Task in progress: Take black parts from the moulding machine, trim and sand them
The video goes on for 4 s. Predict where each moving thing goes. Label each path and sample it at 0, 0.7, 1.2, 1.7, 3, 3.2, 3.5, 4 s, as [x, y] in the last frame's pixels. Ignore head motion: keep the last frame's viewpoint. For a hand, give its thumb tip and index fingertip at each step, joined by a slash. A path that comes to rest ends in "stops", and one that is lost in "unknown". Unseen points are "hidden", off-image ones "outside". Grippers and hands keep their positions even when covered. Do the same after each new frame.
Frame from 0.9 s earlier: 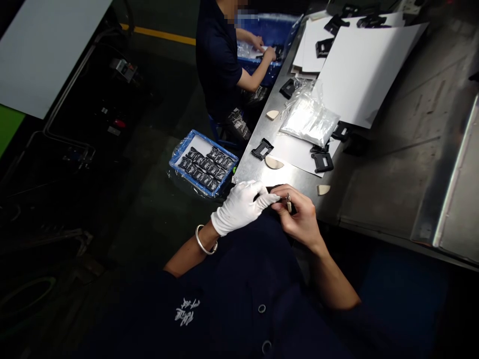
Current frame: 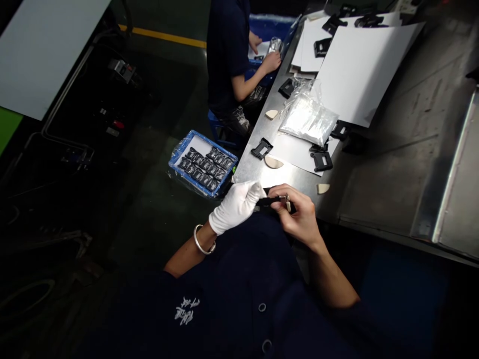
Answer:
left hand: [265, 185]/[265, 201] [274, 193]/[263, 201] [274, 194]/[262, 202] [275, 194]/[261, 202] [279, 190]/[268, 201] [279, 192]/[272, 199] [279, 191]/[270, 199] [277, 188]/[271, 198]

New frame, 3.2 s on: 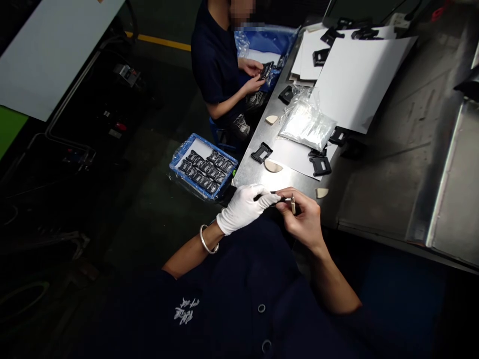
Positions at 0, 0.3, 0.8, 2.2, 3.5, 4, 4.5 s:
black moulded plastic part: [272, 198] [272, 198] [274, 198] [277, 199] [276, 200] [282, 191] [280, 178]
slim metal trimming knife: [293, 204] [291, 203] [291, 204] [302, 201] [301, 208] [308, 202] [315, 187]
left hand: [277, 195]/[271, 203] [277, 194]/[268, 202] [275, 192]/[269, 201] [269, 179]/[274, 199] [276, 191]/[266, 202] [273, 186]/[272, 195] [286, 189]/[278, 181]
right hand: [278, 202]/[276, 200] [276, 201]/[274, 199] [276, 201]/[273, 198] [284, 198]/[281, 197] [283, 203]/[281, 201] [288, 197]/[286, 195] [291, 186]/[290, 182]

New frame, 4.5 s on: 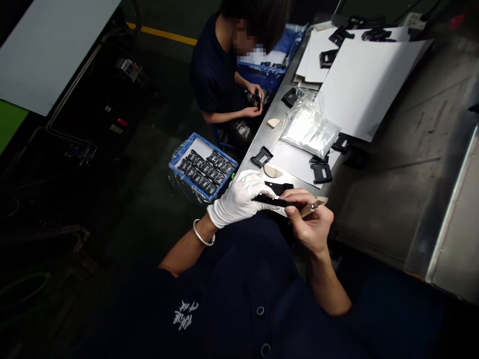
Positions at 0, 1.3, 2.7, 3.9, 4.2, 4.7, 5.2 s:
black moulded plastic part: [275, 195] [235, 204] [216, 209] [209, 209] [210, 206] stops
slim metal trimming knife: [311, 207] [295, 190] stops
left hand: [281, 207]/[273, 197] [248, 204]/[238, 206] [223, 208]/[217, 213] [217, 207]/[212, 212] [218, 204]/[213, 209] stops
right hand: [286, 205]/[285, 201] [305, 147]/[308, 141] [313, 142]/[312, 142] [310, 140]/[314, 139] [305, 146]/[312, 139] [302, 151]/[303, 148] [301, 153]/[303, 152]

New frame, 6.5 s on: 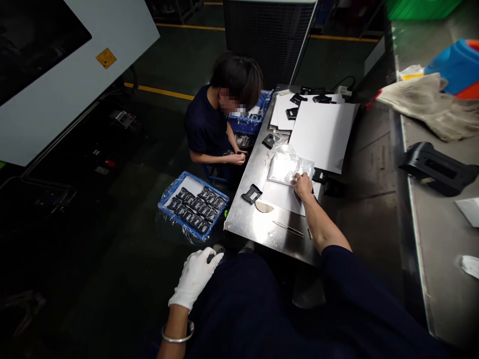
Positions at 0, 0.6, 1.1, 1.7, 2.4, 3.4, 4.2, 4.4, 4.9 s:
black moulded plastic part: [211, 257] [213, 255] [212, 257] [217, 248] [245, 245] [250, 243] [257, 245] [262, 251] [254, 242]
small clear plastic bag: hidden hidden [298, 173] [290, 204] [259, 245] [256, 261] [267, 255] [269, 256] [256, 248]
left hand: [219, 254]/[214, 259] [222, 252]/[217, 257] [222, 253]/[217, 258] [222, 247]/[219, 244] [249, 242]/[249, 240] [256, 244]/[254, 236] [257, 251]/[254, 237] [262, 260]/[261, 249] [251, 241]/[252, 238]
right hand: [293, 181]/[293, 179] [298, 176]/[296, 177] [289, 179]/[294, 180] [289, 184]/[290, 187] [262, 244]/[262, 244] [254, 247]/[254, 248] [271, 238]/[276, 244] [271, 239]/[274, 246] [259, 251]/[260, 255]

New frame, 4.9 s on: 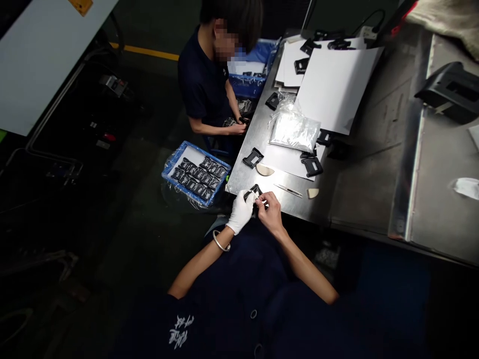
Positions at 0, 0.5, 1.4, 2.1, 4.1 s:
black moulded plastic part: [253, 194] [250, 195] [249, 199] [230, 195] [194, 165]
small clear plastic bag: [255, 199] [244, 190] [246, 199] [231, 197] [194, 165]
left hand: [251, 193]/[252, 192] [255, 202]/[257, 196] [230, 194]/[235, 194] [224, 189]/[223, 190] [199, 165]/[200, 162]
right hand: [258, 200]/[259, 204] [257, 200]/[257, 203] [258, 191]/[262, 195] [238, 196]/[244, 196] unknown

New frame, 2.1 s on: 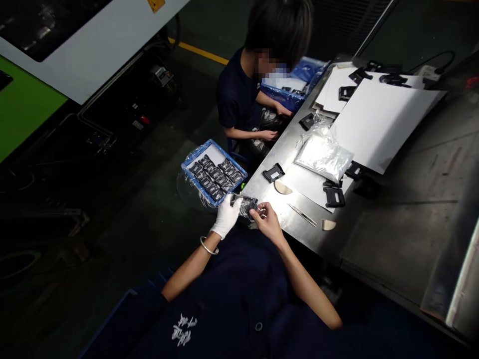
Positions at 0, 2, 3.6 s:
black moulded plastic part: [245, 205] [213, 164] hidden
small clear plastic bag: [246, 207] [213, 164] hidden
left hand: [241, 198]/[239, 199] [218, 166]/[220, 162] [310, 341]/[307, 331]

